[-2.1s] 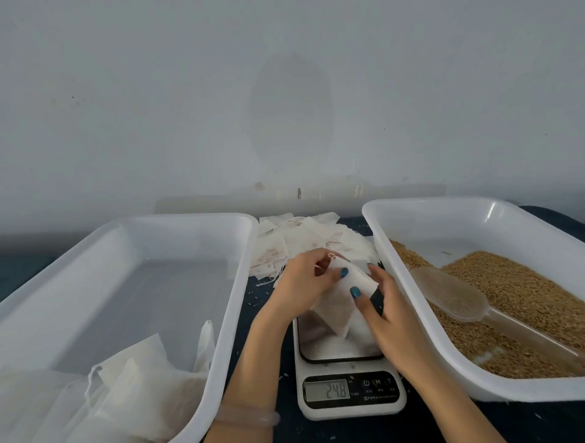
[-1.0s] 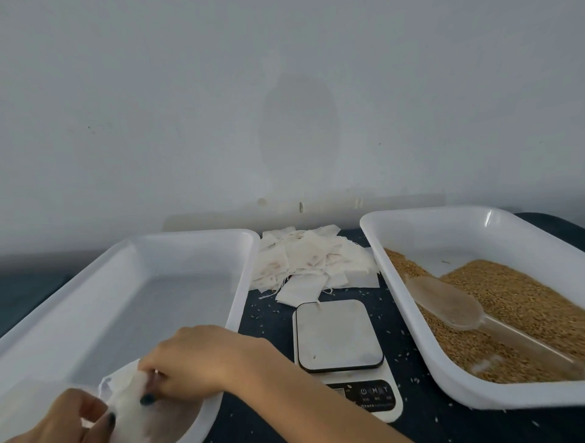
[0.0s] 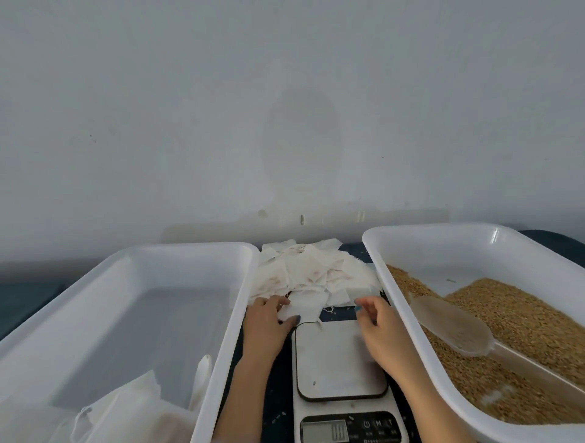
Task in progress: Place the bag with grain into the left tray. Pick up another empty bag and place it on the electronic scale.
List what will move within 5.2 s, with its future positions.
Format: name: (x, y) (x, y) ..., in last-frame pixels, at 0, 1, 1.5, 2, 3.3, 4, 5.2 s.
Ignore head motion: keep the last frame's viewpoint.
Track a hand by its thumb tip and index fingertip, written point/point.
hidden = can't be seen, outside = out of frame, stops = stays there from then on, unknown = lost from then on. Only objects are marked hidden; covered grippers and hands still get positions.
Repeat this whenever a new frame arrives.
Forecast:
white drawstring filter bag: hidden (297, 279) (330, 273) (326, 295) (321, 295) (308, 285) (312, 312)
left hand: (297, 315)/(288, 300) (284, 291)/(288, 272) (318, 295)/(318, 265) (318, 292)/(321, 274) (309, 296)/(310, 288) (308, 289)/(303, 287) (330, 321)/(326, 296)
right hand: (358, 307)/(354, 298) (349, 314)/(343, 299) (330, 292)/(325, 295) (327, 293)/(334, 315) (324, 304)/(339, 324) (316, 323)/(307, 297) (313, 316)/(312, 312)

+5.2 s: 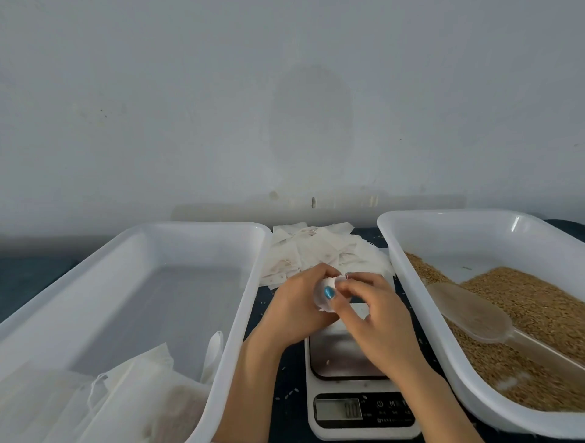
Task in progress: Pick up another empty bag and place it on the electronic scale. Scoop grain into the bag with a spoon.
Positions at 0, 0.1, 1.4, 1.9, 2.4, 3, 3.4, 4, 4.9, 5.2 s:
white drawstring filter bag: (327, 293) (331, 292) (321, 281) (325, 284) (324, 284) (330, 285) (340, 290) (340, 319) (348, 319) (347, 317)
clear plastic scoop: (503, 329) (503, 329) (503, 329) (518, 306) outside (532, 326) (523, 322) (464, 302) (433, 280) (428, 272)
left hand: (345, 303)/(342, 278) (346, 306)/(343, 274) (342, 290)/(325, 280) (343, 297)/(326, 287) (342, 295)/(323, 287) (346, 297)/(333, 288) (359, 300)/(346, 291) (359, 326)/(345, 313) (374, 333)/(359, 305) (374, 328)/(360, 301)
right hand: (329, 297)/(328, 293) (331, 293)/(335, 301) (507, 332)/(517, 314) (568, 338)/(557, 330) outside (539, 337)/(515, 312) (579, 354)/(547, 325) (514, 319)/(478, 294) (449, 272)/(430, 256) (442, 259)/(424, 242)

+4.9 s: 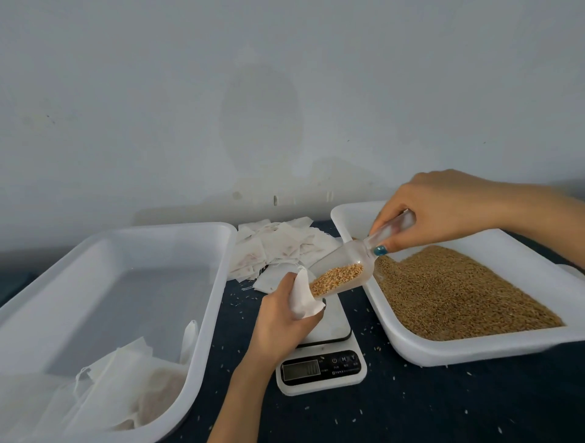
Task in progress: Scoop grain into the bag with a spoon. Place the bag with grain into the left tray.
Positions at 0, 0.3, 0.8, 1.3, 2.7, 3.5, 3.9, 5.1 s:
white drawstring filter bag: (304, 296) (303, 295) (299, 294) (294, 288) (295, 273) (299, 289) (296, 290) (294, 295)
clear plastic scoop: (359, 255) (355, 249) (363, 248) (431, 288) (414, 293) stops
left hand: (325, 304)/(312, 284) (325, 300)/(313, 280) (320, 298)/(312, 281) (304, 297)/(305, 266) (297, 282)/(297, 279) (288, 281)/(297, 272) (275, 270)/(278, 254) (282, 280)/(281, 267)
right hand: (371, 248)/(361, 238) (366, 239)/(356, 227) (384, 242)/(378, 238) (449, 299)/(457, 311) (296, 256)/(303, 260) (327, 279)/(314, 276) (341, 275)/(318, 275) (297, 290)/(283, 279)

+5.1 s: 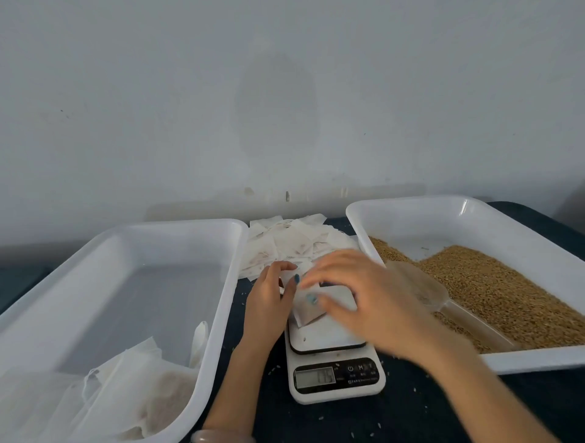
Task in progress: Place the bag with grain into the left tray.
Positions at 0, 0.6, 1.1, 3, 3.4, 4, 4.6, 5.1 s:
clear plastic scoop: (439, 299) (439, 299) (495, 291) (379, 249) (375, 245) (384, 249) (450, 305) (451, 307)
left hand: (295, 281)/(294, 267) (302, 277)/(300, 276) (299, 282)/(296, 280) unknown
right hand: (312, 295)/(298, 283) (441, 306)/(441, 274) (500, 284)/(499, 291) (399, 245)/(373, 240) (393, 240)/(364, 234) (412, 245)/(380, 234) (457, 314)/(459, 316) (325, 298)/(311, 251)

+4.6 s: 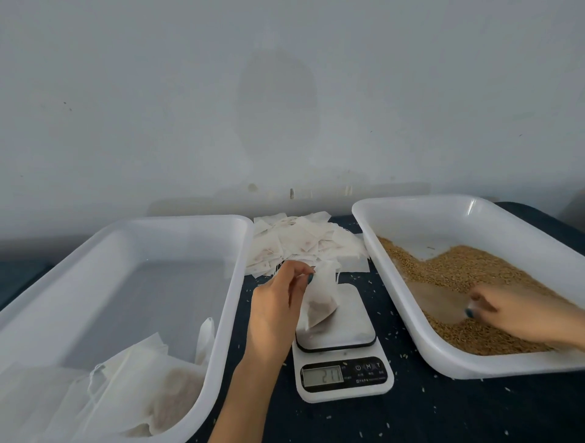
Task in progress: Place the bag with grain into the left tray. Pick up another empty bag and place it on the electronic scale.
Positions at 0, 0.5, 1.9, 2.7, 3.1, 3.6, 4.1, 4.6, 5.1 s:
white drawstring filter bag: (319, 297) (317, 295) hidden (168, 375) stops
white drawstring filter bag: hidden hidden hidden hidden hidden (286, 249) (314, 249) (311, 269) (308, 265)
left hand: (300, 276)/(306, 272) (313, 284)/(307, 270) (231, 317)/(234, 296) (281, 282)/(285, 283) (285, 279)/(284, 283) (274, 260)/(272, 266) (317, 265)/(310, 263) (309, 259)/(300, 248) (303, 258)/(295, 254)
right hand: (465, 314)/(467, 316) (334, 296)/(320, 248) (306, 306)/(296, 303) (362, 280)/(351, 276) (358, 281)/(352, 275) (344, 288)/(342, 269) (321, 258)/(317, 257) (327, 271)/(328, 282) (325, 277)/(328, 266)

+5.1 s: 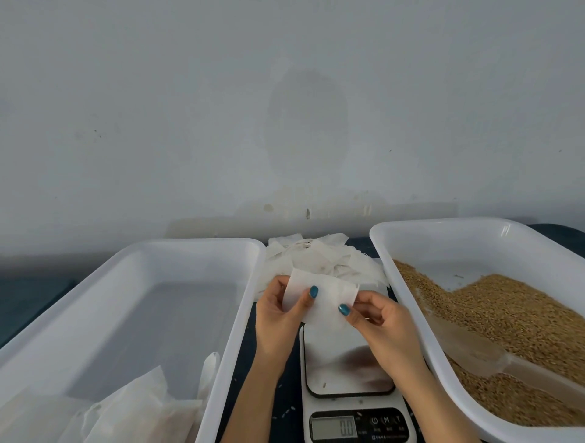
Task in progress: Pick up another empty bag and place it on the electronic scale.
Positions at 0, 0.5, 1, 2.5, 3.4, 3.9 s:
white drawstring filter bag: (320, 297) (321, 299) (325, 301) (324, 296) (328, 315) (320, 305)
left hand: (314, 290)/(306, 284) (324, 291)/(309, 281) (326, 297)/(317, 282) (323, 291)/(313, 271) (338, 310)/(325, 306) (323, 312)/(313, 298)
right hand: (338, 311)/(341, 299) (336, 311)/(376, 326) (342, 308)/(366, 296) (337, 309)/(341, 306) (333, 312)/(333, 322) (428, 322)/(427, 309)

